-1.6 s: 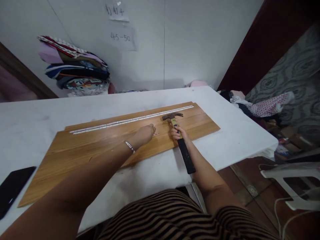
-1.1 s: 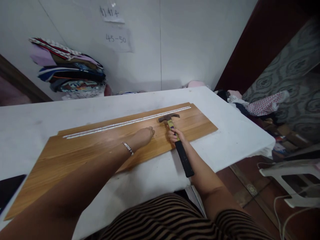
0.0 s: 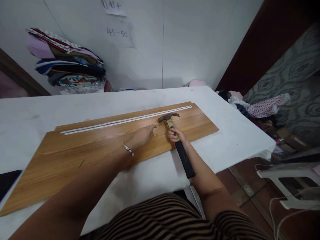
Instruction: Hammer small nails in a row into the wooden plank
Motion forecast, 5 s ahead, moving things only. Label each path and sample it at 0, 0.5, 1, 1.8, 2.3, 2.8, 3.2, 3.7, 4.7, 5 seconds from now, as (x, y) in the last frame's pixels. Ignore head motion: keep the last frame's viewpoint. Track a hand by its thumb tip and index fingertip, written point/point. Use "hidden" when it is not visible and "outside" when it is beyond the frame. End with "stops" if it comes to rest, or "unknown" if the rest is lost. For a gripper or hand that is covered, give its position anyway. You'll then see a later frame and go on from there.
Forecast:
claw hammer with black and yellow handle: (178, 143) (178, 143) (175, 145) (171, 156) stops
left hand: (152, 132)/(155, 128) (152, 133)/(155, 127) (133, 137)/(132, 132) (88, 156)/(87, 151) (92, 156)/(92, 157) (89, 156)/(93, 151) stops
right hand: (168, 128)/(168, 127) (168, 128)/(168, 129) (165, 135)/(171, 134) (158, 146)/(165, 142) (155, 145)/(163, 142) stops

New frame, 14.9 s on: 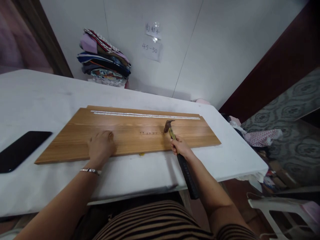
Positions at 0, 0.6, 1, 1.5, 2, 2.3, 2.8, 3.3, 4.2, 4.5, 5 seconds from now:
claw hammer with black and yellow handle: (178, 153) (179, 153) (179, 153) (180, 154) (180, 154) (180, 154) (180, 153) (148, 137) (148, 148) (153, 150) (153, 152)
left hand: (111, 135)/(112, 134) (110, 137)/(112, 134) (111, 135)/(112, 133) (95, 141)/(99, 133) (106, 138)/(109, 140) (106, 137)/(106, 140) (107, 134)/(109, 135) (153, 112)/(156, 118) (162, 129)/(159, 137) (167, 129)/(164, 137) (167, 129)/(164, 135)
right hand: (168, 140)/(173, 140) (169, 140)/(173, 140) (169, 141)/(173, 141) (170, 142)/(175, 143) (170, 141)/(175, 143) (170, 142)/(174, 143) (170, 141)/(174, 142) (143, 128)/(149, 114) (177, 119)/(174, 117) (170, 123)/(167, 122) (171, 123)/(167, 121)

